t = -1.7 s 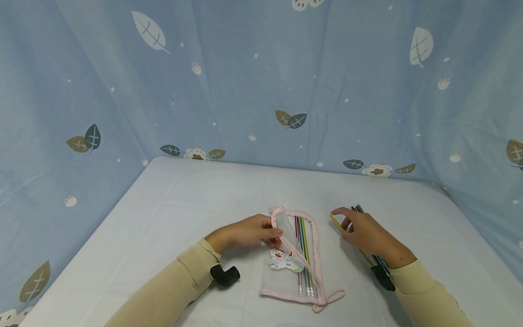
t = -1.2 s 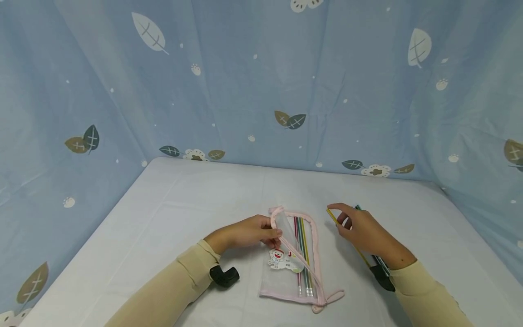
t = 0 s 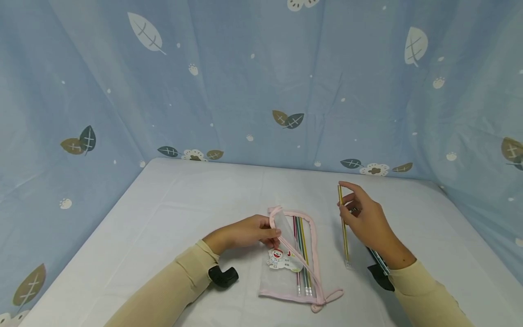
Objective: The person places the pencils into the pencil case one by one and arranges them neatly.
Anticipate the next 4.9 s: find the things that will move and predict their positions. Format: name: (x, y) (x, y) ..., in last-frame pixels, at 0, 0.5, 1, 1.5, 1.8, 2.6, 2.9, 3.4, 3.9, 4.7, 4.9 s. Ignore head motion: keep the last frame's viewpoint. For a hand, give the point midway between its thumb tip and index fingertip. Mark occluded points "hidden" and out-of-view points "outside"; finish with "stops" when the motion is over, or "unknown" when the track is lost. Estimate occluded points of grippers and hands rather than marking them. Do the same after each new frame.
yellow pencil: (343, 226) (332, 227) (326, 231) (322, 234) (321, 235) (318, 238) (317, 239) (315, 243) (310, 247) (308, 250) (307, 251)
right hand: (340, 196) (337, 194) (331, 197) (325, 201) (324, 202) (320, 206) (319, 207) (313, 213) (307, 220) (302, 240) (301, 243)

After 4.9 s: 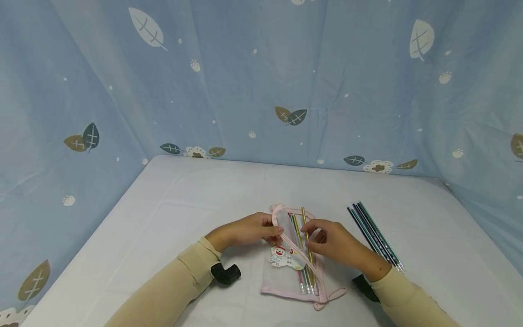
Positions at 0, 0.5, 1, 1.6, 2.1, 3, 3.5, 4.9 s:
dark blue striped pencil: (369, 239) (369, 239) (369, 239) (369, 239) (369, 239) (369, 239) (368, 236) (357, 235)
right hand: (303, 240) (300, 244) (300, 245) (313, 229) (323, 222) (340, 211) (345, 212) (342, 218)

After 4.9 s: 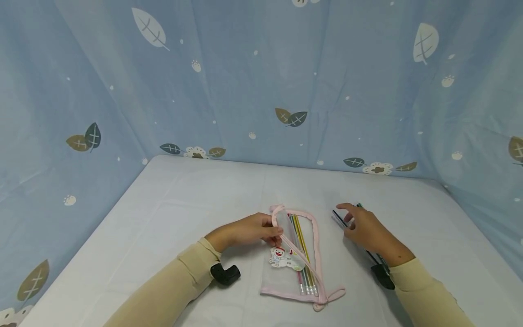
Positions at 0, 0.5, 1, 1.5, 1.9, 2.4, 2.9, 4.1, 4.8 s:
dark blue striped pencil: (356, 237) (355, 232) (352, 226) (333, 222) (321, 222) (315, 228) (312, 235) (311, 245) (310, 252)
right hand: (341, 220) (341, 210) (343, 198) (328, 192) (321, 190) (315, 196) (311, 202) (304, 217) (299, 229)

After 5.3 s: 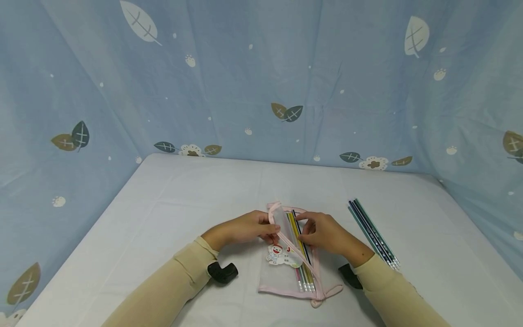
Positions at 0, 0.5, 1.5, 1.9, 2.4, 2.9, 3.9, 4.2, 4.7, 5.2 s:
light teal pencil: (369, 236) (369, 236) hidden hidden (369, 237) (365, 238) (361, 236) (360, 233) (346, 229) (326, 220)
right hand: (295, 230) (303, 225) (335, 218) (343, 216) (348, 217) (348, 220) (345, 216) (345, 211) (337, 199) (323, 187)

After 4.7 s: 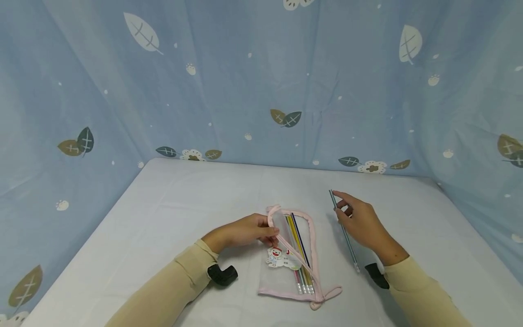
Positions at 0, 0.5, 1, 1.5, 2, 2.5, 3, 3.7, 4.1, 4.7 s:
light teal pencil: (344, 232) (323, 223) (312, 226) (307, 233) (305, 237) (302, 245) (301, 245) (301, 249) (302, 251) (298, 255)
left hand: (277, 238) (277, 239) (276, 240) (277, 238) (280, 232) (281, 230) (283, 229) (283, 228) (283, 229) (280, 232)
right hand: (335, 202) (321, 190) (311, 193) (304, 200) (301, 206) (296, 215) (294, 215) (292, 221) (292, 226) (291, 227)

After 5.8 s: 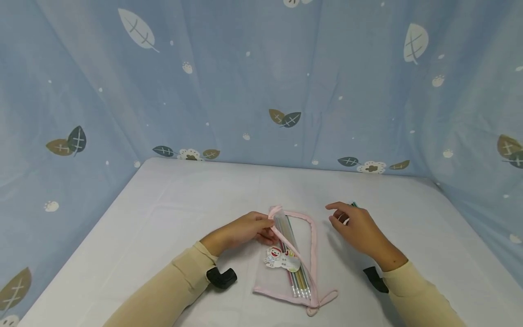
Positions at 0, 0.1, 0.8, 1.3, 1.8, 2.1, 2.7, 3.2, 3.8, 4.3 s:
black striped pencil: (368, 236) (368, 236) (368, 236) (368, 236) (364, 238) (360, 238) (357, 236) (354, 234) (348, 225) (332, 221)
right hand: (328, 215) (331, 214) (343, 212) (346, 216) (346, 219) (347, 220) (345, 220) (342, 215) (343, 202) (331, 195)

